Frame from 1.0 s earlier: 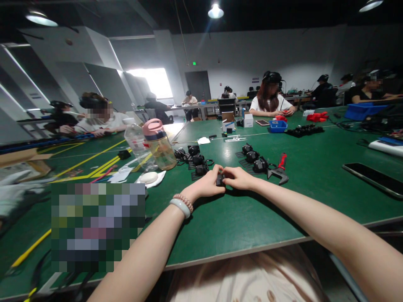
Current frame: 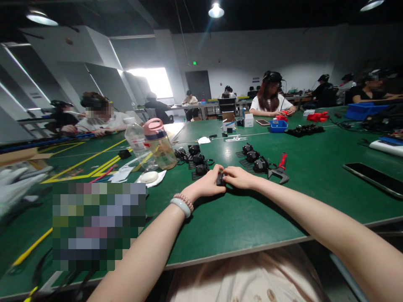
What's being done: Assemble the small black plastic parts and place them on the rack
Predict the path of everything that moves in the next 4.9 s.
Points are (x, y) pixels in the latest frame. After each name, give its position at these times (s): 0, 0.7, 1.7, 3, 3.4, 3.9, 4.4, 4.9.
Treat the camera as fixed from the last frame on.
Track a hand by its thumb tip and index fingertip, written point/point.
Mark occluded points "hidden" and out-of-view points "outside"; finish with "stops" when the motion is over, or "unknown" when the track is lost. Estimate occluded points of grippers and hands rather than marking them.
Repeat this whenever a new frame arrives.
right hand: (225, 179)/(225, 180) (224, 178)/(222, 180) (224, 178)/(223, 179) (228, 187)/(221, 173) (228, 187)/(222, 174) (228, 187)/(223, 176) (227, 186)/(224, 177) (227, 183)/(223, 177)

